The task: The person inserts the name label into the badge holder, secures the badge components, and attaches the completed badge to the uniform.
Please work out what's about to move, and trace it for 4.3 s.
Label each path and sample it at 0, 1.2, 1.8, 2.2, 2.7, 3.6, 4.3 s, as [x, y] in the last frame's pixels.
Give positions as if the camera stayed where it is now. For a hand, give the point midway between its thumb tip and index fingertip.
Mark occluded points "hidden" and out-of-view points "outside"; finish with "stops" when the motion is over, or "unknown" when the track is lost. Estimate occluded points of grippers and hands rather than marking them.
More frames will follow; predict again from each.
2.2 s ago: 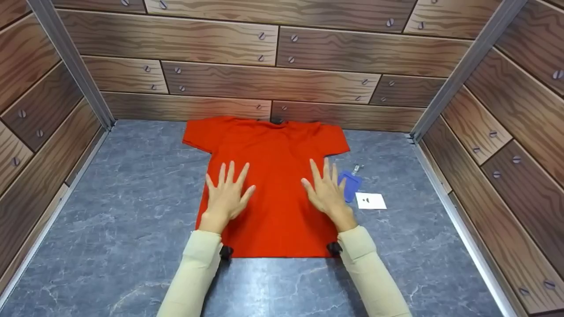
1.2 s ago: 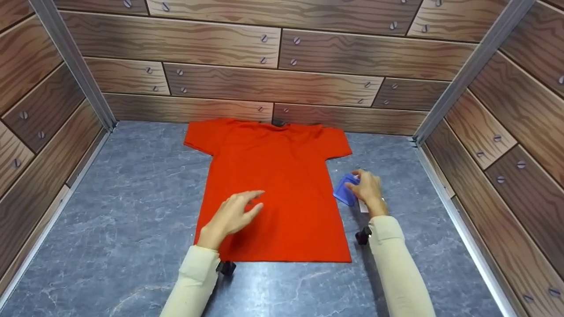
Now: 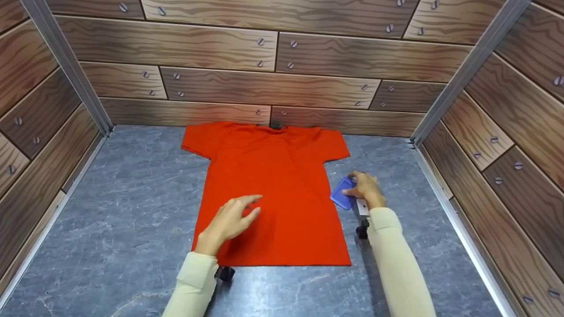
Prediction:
blue plastic badge holder: [344, 193] [345, 188] [329, 191] [322, 195] [312, 203] [292, 209] [282, 211]
metal badge clip with clear strap: hidden [364, 173] [350, 176] [342, 179] hidden hidden hidden
left hand: [271, 207] [270, 206] [274, 205] [278, 205] [280, 207] [284, 213] [284, 217]
right hand: [352, 187] [362, 177] [349, 180] [343, 183] [332, 191] [313, 197] [303, 201]

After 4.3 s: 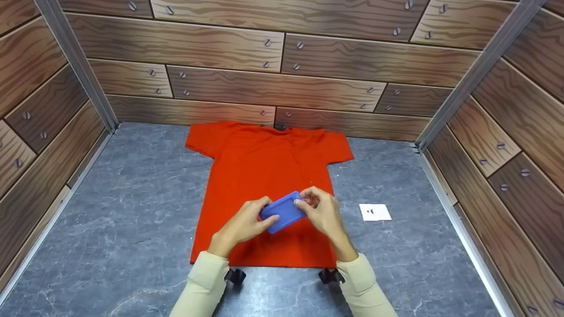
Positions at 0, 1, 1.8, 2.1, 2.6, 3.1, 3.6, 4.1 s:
blue plastic badge holder: [284, 212] [279, 209] [272, 203] stops
metal badge clip with clear strap: hidden [303, 200] [300, 197] [298, 197] [300, 202] [301, 206] [301, 218] [299, 217]
left hand: [286, 218] [284, 216] [277, 209] [275, 208] stops
right hand: [306, 202] [304, 202] [307, 196] [307, 195] [314, 193] [311, 198] [308, 209] [304, 216]

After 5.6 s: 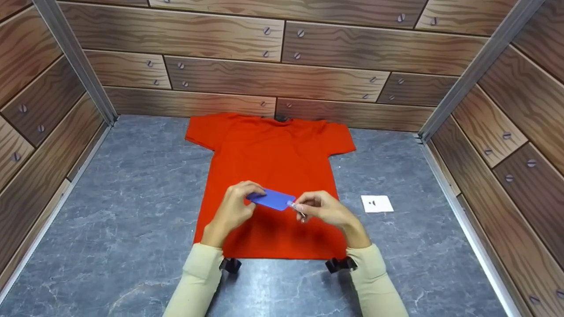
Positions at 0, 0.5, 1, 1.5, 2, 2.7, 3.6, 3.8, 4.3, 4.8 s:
metal badge clip with clear strap: [297, 210] [295, 207] [295, 206] [291, 206] [288, 207] [286, 211] stops
left hand: [270, 201] [272, 200] [275, 202] [276, 202] [282, 203] [285, 205] [290, 209] stops

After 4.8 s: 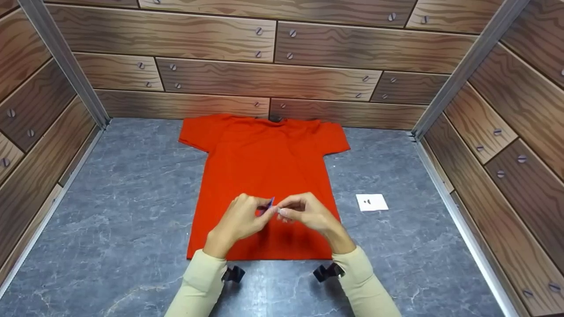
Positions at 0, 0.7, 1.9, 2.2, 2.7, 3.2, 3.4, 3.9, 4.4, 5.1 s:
blue plastic badge holder: [267, 207] hidden [270, 214] [270, 211] [277, 217] [279, 217] [278, 216] [278, 218] [277, 216] [283, 200]
metal badge clip with clear strap: [279, 211] [279, 208] [279, 208] [280, 209] [280, 206] [279, 202] [279, 202] [277, 203] [278, 203] [289, 196]
left hand: [286, 211] [286, 213] [286, 207] [287, 208] [287, 207] [282, 209] [280, 206] [282, 204] [284, 205] [297, 202]
right hand: [285, 213] [286, 212] [286, 210] [284, 210] [287, 210] [285, 208] [285, 207] [284, 208] [286, 207] [299, 200]

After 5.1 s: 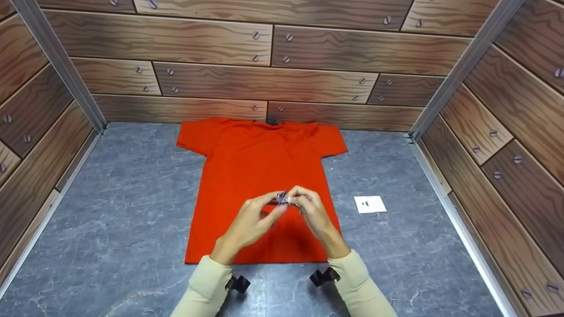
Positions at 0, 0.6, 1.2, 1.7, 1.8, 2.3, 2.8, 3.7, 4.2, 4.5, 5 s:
blue plastic badge holder: [281, 203] [280, 207] [275, 206] [271, 206] [271, 206] [269, 205] [266, 205] stops
metal badge clip with clear strap: [287, 199] [289, 199] [290, 199] [292, 201] [292, 201] [294, 202] [294, 201] [294, 202] [296, 202] [296, 204] [298, 206]
left hand: [295, 205] [293, 209] [290, 208] [288, 209] [287, 209] [286, 209] [283, 208] [278, 206] stops
right hand: [297, 203] [302, 204] [302, 204] [302, 204] [302, 204] [304, 205] [306, 203] [306, 207] [307, 208] stops

